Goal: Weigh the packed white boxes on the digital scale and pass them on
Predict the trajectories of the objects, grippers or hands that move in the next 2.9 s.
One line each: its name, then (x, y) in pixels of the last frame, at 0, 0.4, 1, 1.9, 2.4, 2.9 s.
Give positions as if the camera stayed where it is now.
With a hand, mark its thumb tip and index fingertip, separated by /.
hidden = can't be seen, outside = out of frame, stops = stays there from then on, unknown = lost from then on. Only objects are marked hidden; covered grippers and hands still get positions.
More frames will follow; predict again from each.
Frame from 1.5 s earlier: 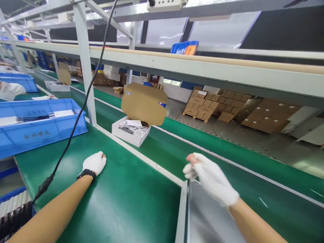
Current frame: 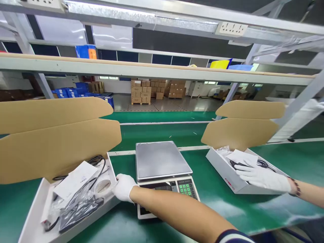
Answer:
white box with open brown lid: (73, 189) (64, 194) (124, 161) (137, 155) (137, 155) (129, 160)
long white pen: hidden hidden hidden (196, 183) (173, 142) hidden
right hand: (114, 192)/(113, 184) (100, 208)/(101, 200) (157, 168)/(157, 171) (180, 171)/(177, 176) (156, 136)/(157, 141) (109, 135)/(112, 136)

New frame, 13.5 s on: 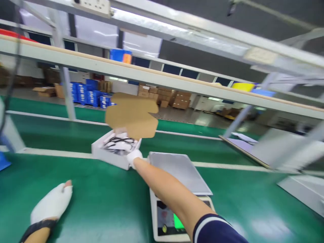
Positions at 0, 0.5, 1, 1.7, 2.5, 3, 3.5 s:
white box with open brown lid: hidden hidden (159, 184) (183, 170) (183, 170) (182, 171) (176, 170)
long white pen: hidden hidden hidden hidden (268, 178) (202, 157) (158, 143)

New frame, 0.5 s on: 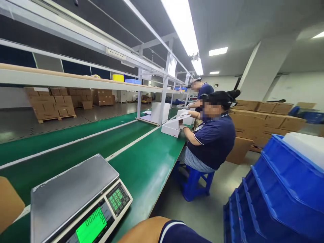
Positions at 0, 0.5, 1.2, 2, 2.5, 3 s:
white box with open brown lid: hidden outside (74, 181) (74, 181) (60, 189) (53, 194)
long white pen: hidden hidden hidden (128, 143) (79, 158) (3, 181)

